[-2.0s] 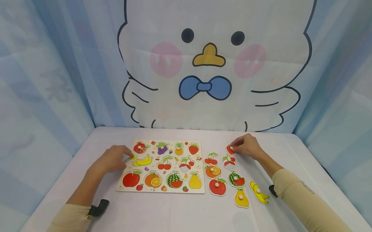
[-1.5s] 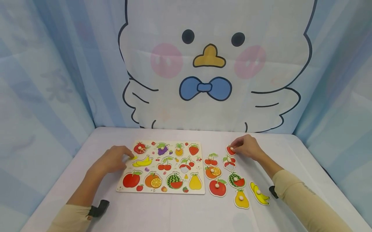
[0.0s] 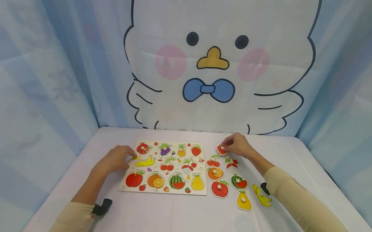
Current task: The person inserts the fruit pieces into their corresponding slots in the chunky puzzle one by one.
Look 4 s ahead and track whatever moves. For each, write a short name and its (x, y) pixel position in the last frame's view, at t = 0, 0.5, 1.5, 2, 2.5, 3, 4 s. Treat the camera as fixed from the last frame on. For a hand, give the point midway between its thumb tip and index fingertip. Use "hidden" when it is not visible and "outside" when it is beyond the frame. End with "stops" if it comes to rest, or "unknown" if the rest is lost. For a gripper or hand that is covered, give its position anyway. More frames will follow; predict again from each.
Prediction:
red strawberry puzzle piece: (221, 150) (217, 150) (207, 151) (203, 151) (199, 150) (196, 150) (195, 151)
right hand: (223, 147) (218, 148) (208, 148) (204, 147) (200, 148) (198, 148) (197, 148)

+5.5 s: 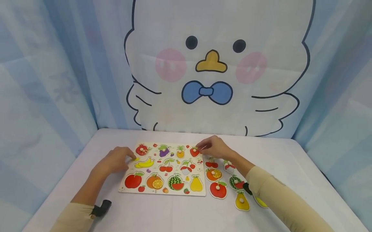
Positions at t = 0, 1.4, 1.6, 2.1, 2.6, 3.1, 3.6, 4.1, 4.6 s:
yellow banana puzzle piece: (260, 200) (260, 200) (260, 200) (260, 200) (260, 200) (259, 196) (259, 196) (258, 195) (256, 190)
right hand: (199, 149) (234, 169) (240, 174) (254, 188) (259, 194) (258, 194) (258, 194) (258, 193) (256, 187)

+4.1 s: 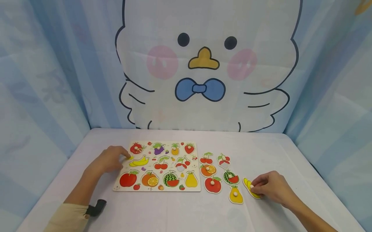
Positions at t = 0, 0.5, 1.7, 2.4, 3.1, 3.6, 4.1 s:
yellow banana puzzle piece: (251, 188) (249, 183) (235, 177) (220, 173) (205, 169) (196, 167) (184, 165)
right hand: (252, 186) (250, 181) (235, 175) (222, 171) (207, 167) (198, 165) (186, 163)

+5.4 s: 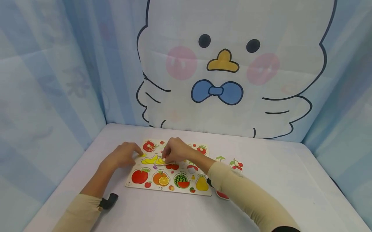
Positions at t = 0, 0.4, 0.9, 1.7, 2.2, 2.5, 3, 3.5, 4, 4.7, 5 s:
yellow banana puzzle piece: (162, 161) (153, 161) stops
right hand: (165, 159) (159, 159) (153, 159) (151, 159) (151, 159) (152, 159) (152, 158) (160, 156) (177, 153) (206, 153) (212, 156)

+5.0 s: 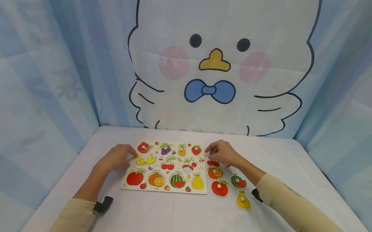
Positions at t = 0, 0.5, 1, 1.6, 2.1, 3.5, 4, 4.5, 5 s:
red cherry puzzle piece: (213, 163) (213, 163) (213, 162) (213, 162) (212, 160) (195, 163) (188, 164) (181, 164) (175, 164)
right hand: (207, 154) (212, 160) (213, 159) (213, 159) (211, 157) (196, 160) (188, 160) (181, 160) (176, 160)

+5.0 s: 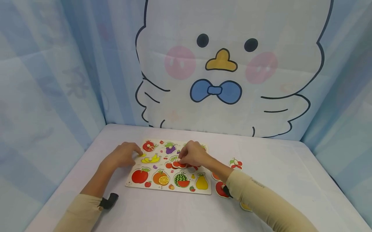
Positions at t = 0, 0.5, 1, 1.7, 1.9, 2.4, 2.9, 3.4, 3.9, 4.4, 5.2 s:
right hand: (180, 160) (177, 160) (174, 160) (172, 161) (172, 161) (173, 161) (177, 158) (187, 158) (201, 158) (218, 156) (235, 163)

